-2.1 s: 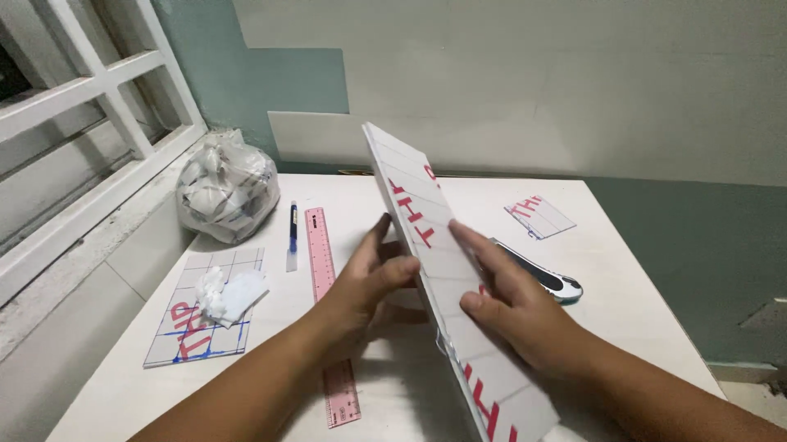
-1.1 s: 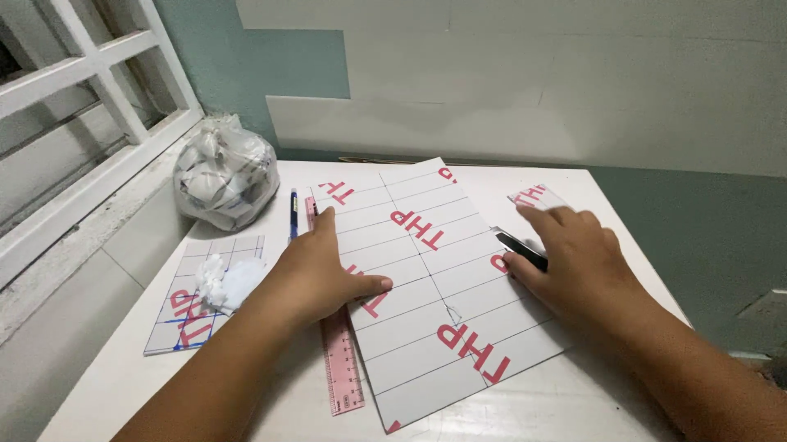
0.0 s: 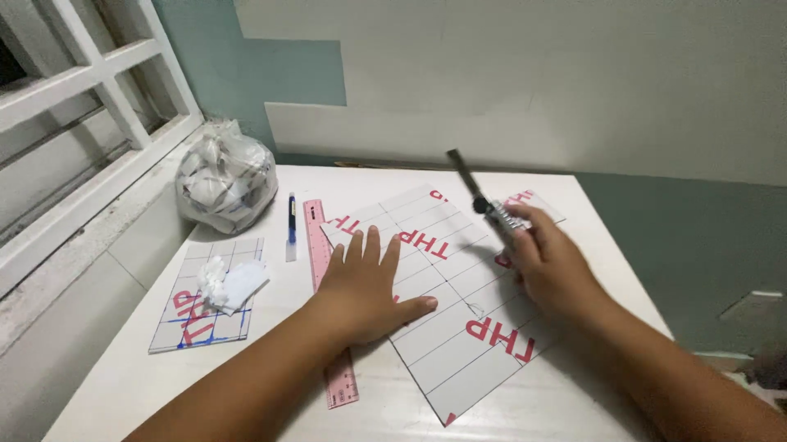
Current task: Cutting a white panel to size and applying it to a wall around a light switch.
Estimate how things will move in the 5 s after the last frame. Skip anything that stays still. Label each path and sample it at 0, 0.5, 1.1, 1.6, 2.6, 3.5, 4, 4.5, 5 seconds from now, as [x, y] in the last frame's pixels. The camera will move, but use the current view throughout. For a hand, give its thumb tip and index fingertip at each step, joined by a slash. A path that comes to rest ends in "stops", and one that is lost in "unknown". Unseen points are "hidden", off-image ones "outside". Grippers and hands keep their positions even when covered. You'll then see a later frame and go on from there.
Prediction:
white lined panel with red THP print: [449, 285] [434, 284] [427, 285] [424, 284] [418, 269] [407, 248] stops
utility knife: [494, 216] [438, 242] [400, 229] [399, 239] [406, 245] [399, 230] [401, 242] [412, 251] [423, 262]
left hand: [433, 301]/[393, 243] [437, 298]/[381, 230] [438, 301]/[382, 231] [438, 300]/[384, 230] [429, 288]/[379, 221] [423, 288]/[374, 211] stops
right hand: [515, 237]/[503, 213] [473, 259]/[453, 226] [441, 252]/[429, 220] [442, 256]/[430, 226] [448, 251]/[431, 223] [433, 235]/[410, 213] [438, 251]/[418, 224] [449, 257]/[431, 231] [465, 276]/[445, 241]

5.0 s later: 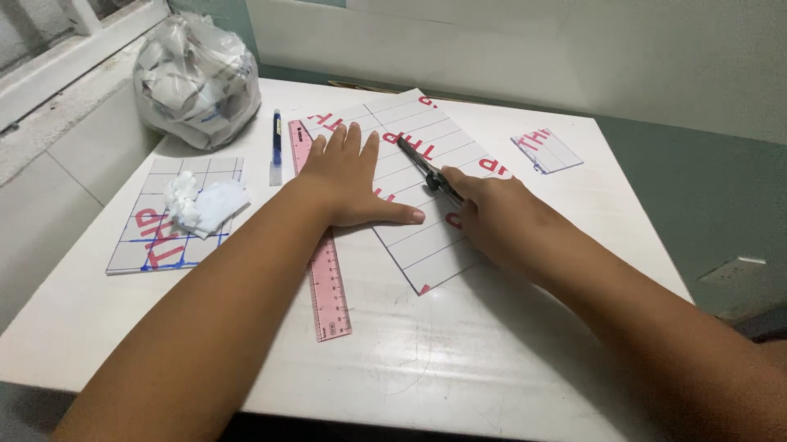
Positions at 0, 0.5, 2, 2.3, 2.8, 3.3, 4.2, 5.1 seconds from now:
white lined panel with red THP print: [409, 182] [411, 180] [424, 182] [424, 181] [424, 181] [425, 181] [413, 184] [403, 185]
utility knife: [440, 184] [458, 203] [510, 258] [530, 278] [539, 294] [571, 331] [422, 158] [398, 138]
right hand: [474, 214]/[453, 176] [501, 233]/[472, 193] [555, 297]/[515, 243] [576, 323]/[531, 266] [587, 347]/[545, 281] [635, 401]/[586, 319] [445, 182]/[430, 143] [420, 148]/[405, 130]

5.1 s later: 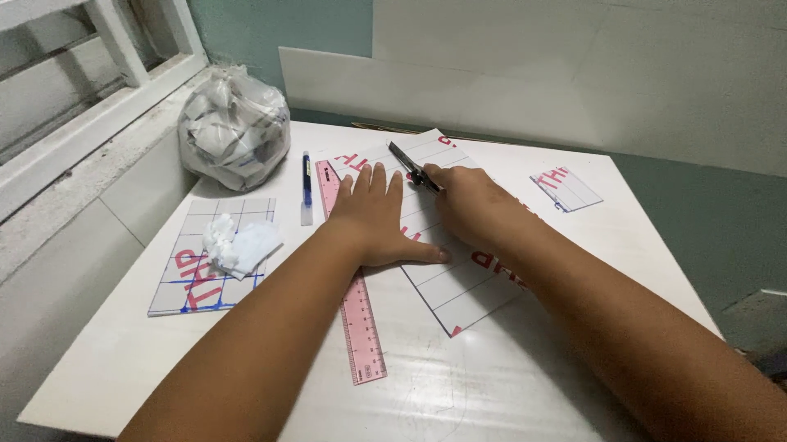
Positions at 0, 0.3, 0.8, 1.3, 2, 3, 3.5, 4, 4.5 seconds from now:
white lined panel with red THP print: [428, 223] [430, 222] [436, 222] [438, 220] [440, 218] stops
utility knife: [423, 178] [432, 186] [450, 206] [470, 228] [502, 261] [546, 308] [572, 339] [597, 368] [573, 296]
right hand: [445, 188]/[429, 170] [456, 205]/[443, 178] [483, 222]/[463, 200] [508, 256]/[480, 221] [543, 294]/[515, 251] [590, 348]/[548, 295] [622, 395]/[577, 325] [651, 436]/[602, 350] [623, 351]/[583, 283]

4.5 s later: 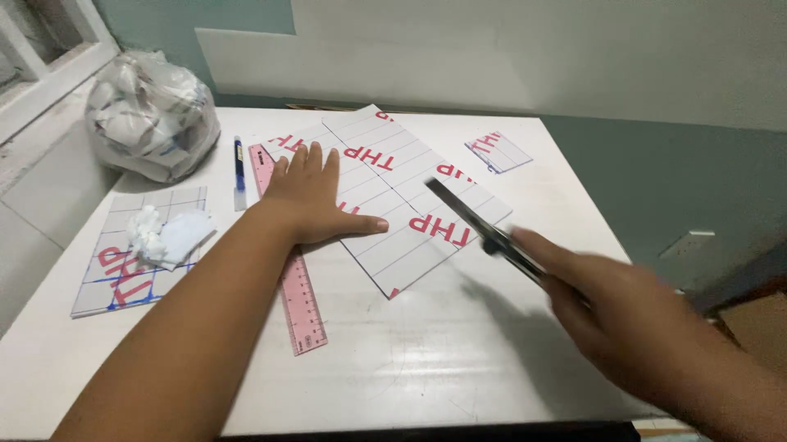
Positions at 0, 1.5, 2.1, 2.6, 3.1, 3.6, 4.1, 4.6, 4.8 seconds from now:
white lined panel with red THP print: [389, 190] [369, 195] [373, 194] [376, 191] [381, 190] [388, 189] stops
utility knife: [505, 247] [366, 157] [387, 177] [408, 195] [433, 218] [455, 238] [475, 256] [507, 283] [516, 293]
right hand: [550, 290]/[514, 234] [391, 169]/[373, 147] [421, 195]/[399, 167] [441, 219]/[422, 186] [465, 241]/[442, 207] [493, 262]/[460, 225] [513, 286]/[475, 244] [552, 321]/[509, 268] [564, 335]/[518, 279]

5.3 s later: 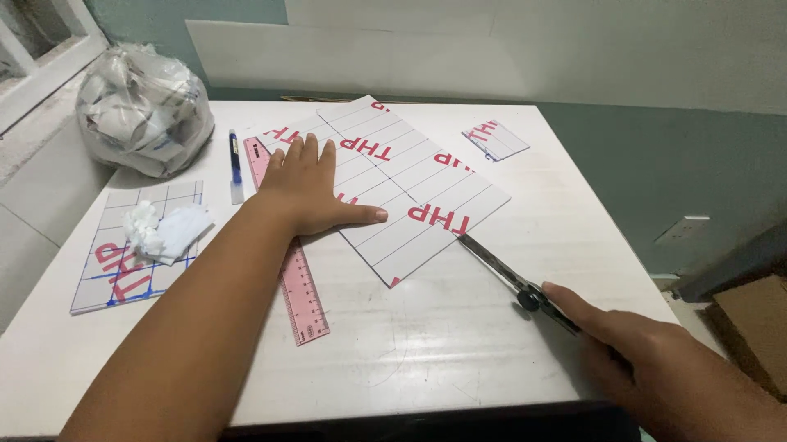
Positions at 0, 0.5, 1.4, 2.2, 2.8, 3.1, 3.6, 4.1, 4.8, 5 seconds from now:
white lined panel with red THP print: [387, 180] [379, 181] [363, 187] [363, 185] [371, 184] [369, 182] [373, 182] [381, 180] stops
utility knife: [540, 302] [451, 197] [348, 137] [369, 151] [390, 171] [402, 180] [424, 198] [449, 219] [483, 250] [495, 260]
right hand: [592, 355]/[548, 287] [484, 220]/[453, 181] [363, 145]/[351, 132] [396, 157]/[382, 141] [421, 190]/[404, 165] [438, 200]/[415, 171] [459, 224]/[434, 189] [490, 249]/[460, 210] [521, 284]/[486, 239] [534, 294]/[495, 248]

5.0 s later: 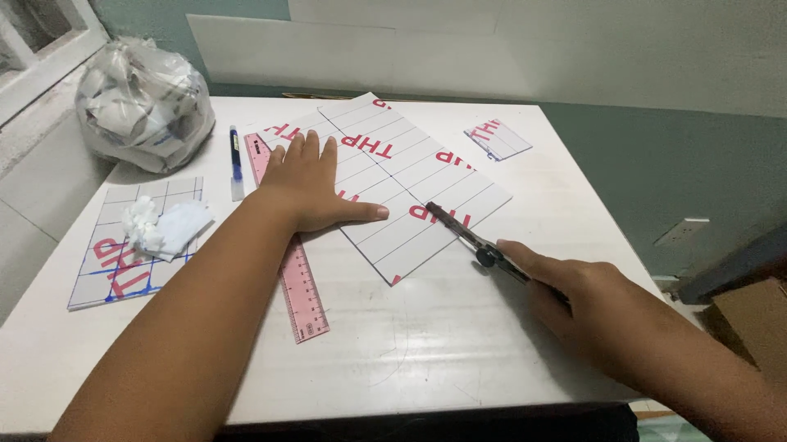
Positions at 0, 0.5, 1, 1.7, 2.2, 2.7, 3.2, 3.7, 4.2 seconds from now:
white lined panel with red THP print: [389, 179] [390, 178] [362, 211] [344, 223] [338, 221] [342, 221] [342, 221] [342, 221] [350, 256]
utility knife: [498, 259] [531, 288] [525, 180] [462, 128] [472, 131] [478, 130] [483, 129] stops
left hand: [387, 218]/[330, 137] [385, 217]/[329, 138] [377, 231]/[334, 144] [362, 190]/[308, 139] [356, 191]/[297, 132] [360, 192]/[313, 139] [364, 195]/[326, 145] [371, 209]/[344, 154] [393, 225]/[386, 220]
right hand: [537, 294]/[497, 247] [571, 328]/[532, 275] [566, 224]/[532, 168] [487, 148]/[463, 127] [498, 150]/[474, 129] [501, 149]/[479, 124] [502, 149]/[484, 123] [508, 149]/[492, 134] [507, 151]/[497, 134]

